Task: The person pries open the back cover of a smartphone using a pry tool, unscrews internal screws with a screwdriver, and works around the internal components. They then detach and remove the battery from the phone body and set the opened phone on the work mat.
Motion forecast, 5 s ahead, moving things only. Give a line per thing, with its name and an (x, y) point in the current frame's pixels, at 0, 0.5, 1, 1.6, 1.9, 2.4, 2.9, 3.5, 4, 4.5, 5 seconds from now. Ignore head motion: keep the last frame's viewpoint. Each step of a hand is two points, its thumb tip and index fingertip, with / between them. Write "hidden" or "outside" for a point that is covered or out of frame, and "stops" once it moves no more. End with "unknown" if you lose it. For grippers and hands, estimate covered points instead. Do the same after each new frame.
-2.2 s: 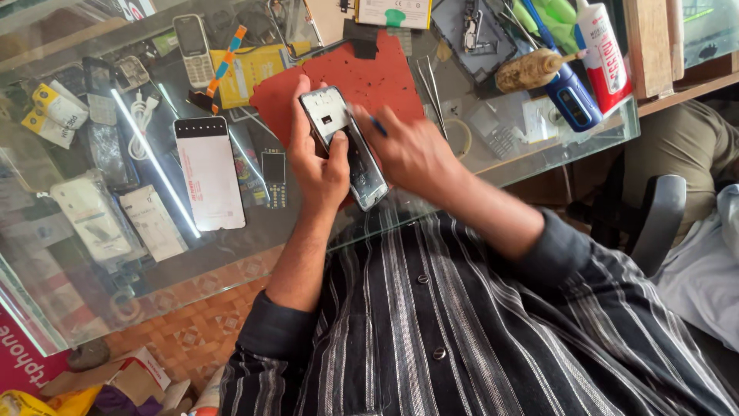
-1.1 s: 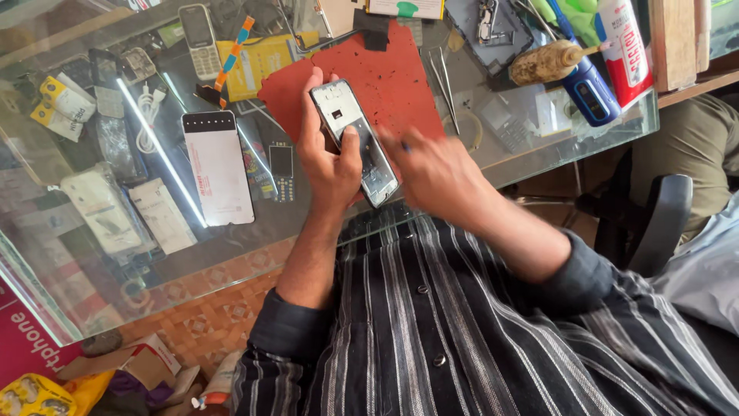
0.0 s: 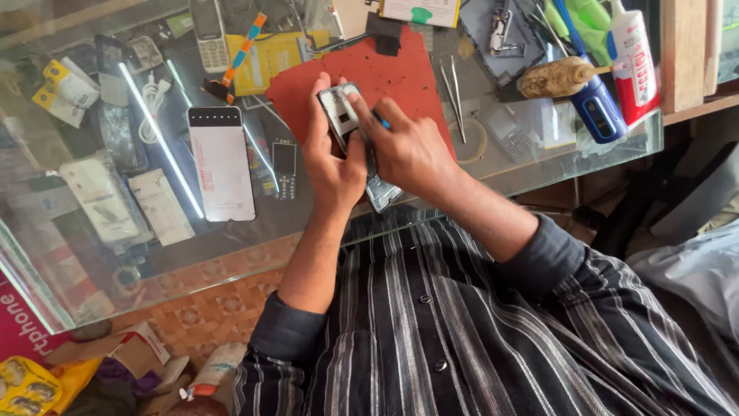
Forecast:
blue-handled brush tool: (386, 125) (377, 118) (393, 107) (433, 213) (393, 127) hidden hidden hidden (423, 179) (429, 211) (456, 177)
right hand: (377, 140)/(359, 96) (371, 135)/(347, 95) (386, 134)/(371, 91) (428, 221)/(400, 166) (401, 163)/(380, 112) (407, 159)/(385, 114) (400, 155)/(381, 123) (396, 157)/(382, 118) (425, 200)/(400, 160) (427, 221)/(402, 175) (469, 219)/(449, 184)

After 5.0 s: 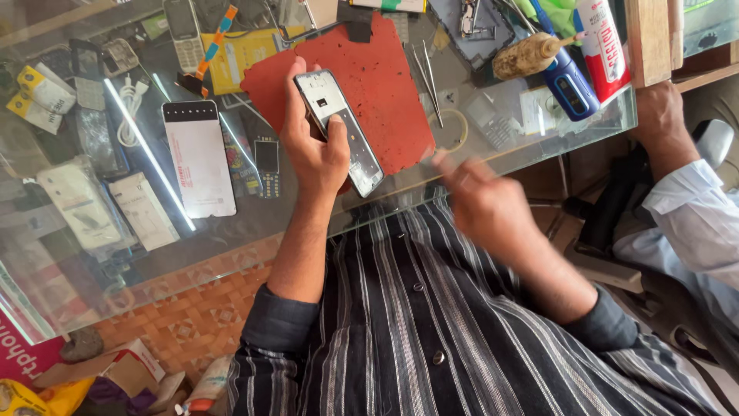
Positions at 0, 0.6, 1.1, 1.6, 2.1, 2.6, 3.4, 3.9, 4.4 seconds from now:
blue-handled brush tool: (441, 153) (474, 104) stops
metal tweezers: (428, 82) (418, 70) (404, 168) (400, 164) (400, 160) (393, 155) (374, 117) (367, 102) hidden
right hand: (457, 195)/(434, 159) (422, 100)/(430, 87) (406, 174)/(402, 157) (398, 166)/(401, 159) (399, 161)/(398, 158) (395, 159)/(404, 160) (378, 124)/(386, 123) (372, 112)/(374, 108) (379, 125)/(383, 121)

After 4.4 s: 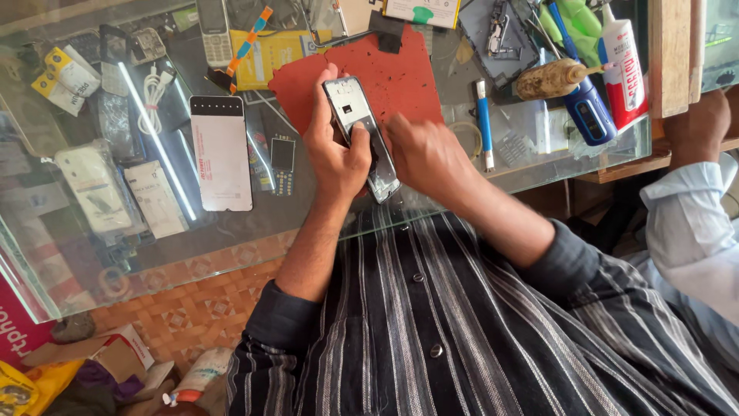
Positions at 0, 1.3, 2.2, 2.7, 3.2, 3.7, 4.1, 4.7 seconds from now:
opened smartphone frame: (361, 139) (367, 138) (363, 136) (364, 130) (353, 127) (360, 137) (351, 122) (358, 117)
blue-handled brush tool: (485, 124) (378, 108) (406, 123) (396, 108) (439, 163) (419, 192) (411, 158) (364, 82)
left hand: (353, 126)/(328, 70) (362, 122)/(330, 67) (357, 121)/(326, 65) (358, 117)/(330, 62) (350, 120)/(314, 70) (356, 142)/(315, 102) (348, 115)/(307, 68) (352, 100)/(318, 47)
right hand: (391, 138)/(396, 134) (380, 107)/(374, 91) (400, 126)/(389, 106) (404, 131)/(391, 98) (448, 183)/(440, 169) (424, 196)/(418, 179) (419, 175)/(411, 153) (369, 93)/(354, 67)

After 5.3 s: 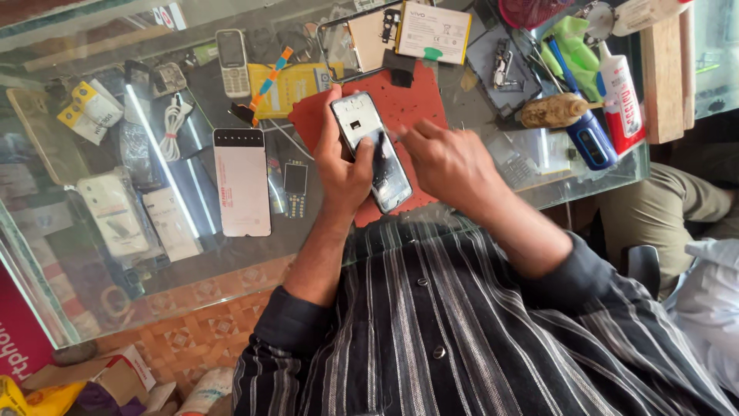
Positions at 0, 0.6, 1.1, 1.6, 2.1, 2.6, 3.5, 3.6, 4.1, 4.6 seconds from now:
opened smartphone frame: (371, 151) (363, 147) (358, 147) (357, 166) (375, 163) (388, 145) (360, 174) stops
blue-handled brush tool: (409, 142) (381, 113) (396, 142) (408, 216) (464, 161) (464, 122) (377, 132) (375, 131) (394, 164) (449, 190)
left hand: (364, 138)/(335, 87) (357, 136)/(329, 86) (352, 135)/(323, 87) (354, 170)/(317, 137) (372, 166)/(334, 109) (352, 155)/(332, 128) (350, 133)/(342, 129) stops
right hand: (406, 137)/(404, 129) (399, 142)/(389, 115) (402, 153)/(390, 129) (420, 218)/(416, 210) (442, 177)/(463, 134) (440, 149)/(447, 150) (380, 144)/(372, 127) (383, 144)/(373, 127) (391, 159)/(384, 148) (445, 194)/(439, 182)

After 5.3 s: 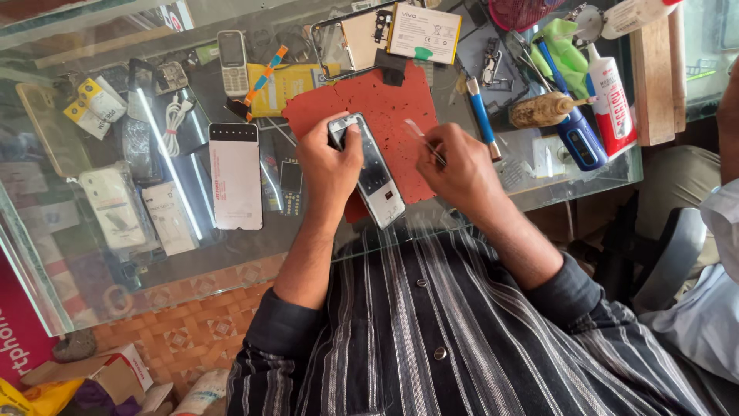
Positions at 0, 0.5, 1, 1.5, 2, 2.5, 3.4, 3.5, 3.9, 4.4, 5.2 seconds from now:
metal tweezers: (426, 142) (392, 133) (389, 130) (385, 127) (389, 146) (391, 154) (386, 134) (390, 141) (390, 139) (404, 163) (417, 214)
left hand: (353, 124)/(347, 115) (361, 131)/(355, 115) (361, 132)/(356, 121) (361, 131)/(355, 131) (361, 132)/(353, 131) (361, 133)/(351, 139) (364, 133)/(357, 132) (365, 132)/(354, 139) (364, 132)/(357, 131) (365, 132)/(355, 135) (361, 136)/(354, 139)
right hand: (421, 147)/(432, 138) (391, 138)/(394, 128) (388, 130)/(381, 121) (389, 135)/(383, 127) (397, 161)/(390, 151) (397, 165)/(390, 156) (391, 145)/(383, 134) (392, 146)/(385, 135) (388, 138)/(381, 127) (407, 175)/(400, 168) (417, 217)/(410, 207)

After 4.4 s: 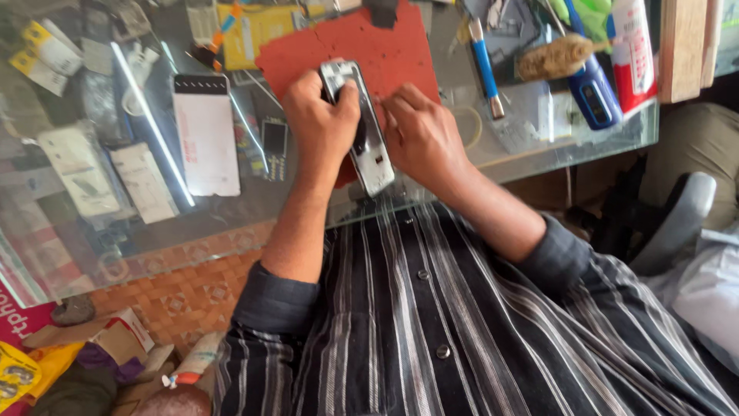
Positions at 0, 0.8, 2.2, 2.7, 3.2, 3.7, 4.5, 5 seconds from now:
opened smartphone frame: (358, 127) (354, 130) (346, 125) (346, 123) (348, 123) (337, 116) (331, 123) (311, 131)
blue-handled brush tool: (485, 68) (485, 68) (460, 48) (360, 77) (365, 79) (413, 170) (473, 89) (459, 86)
metal tweezers: (387, 107) (404, 170) hidden (453, 116) stops
left hand: (349, 80)/(338, 83) (345, 84)/(338, 88) (330, 80)/(325, 84) (332, 79)/(326, 75) (332, 81)/(329, 83) (323, 80)/(316, 83) (310, 98)/(289, 73) (291, 100)/(264, 69)
right hand: (396, 129)/(388, 120) (406, 176)/(399, 165) (446, 61)/(460, 48) (367, 84)/(358, 70) (371, 99)/(365, 79) (423, 182)/(418, 165) (469, 120)/(467, 90) outside

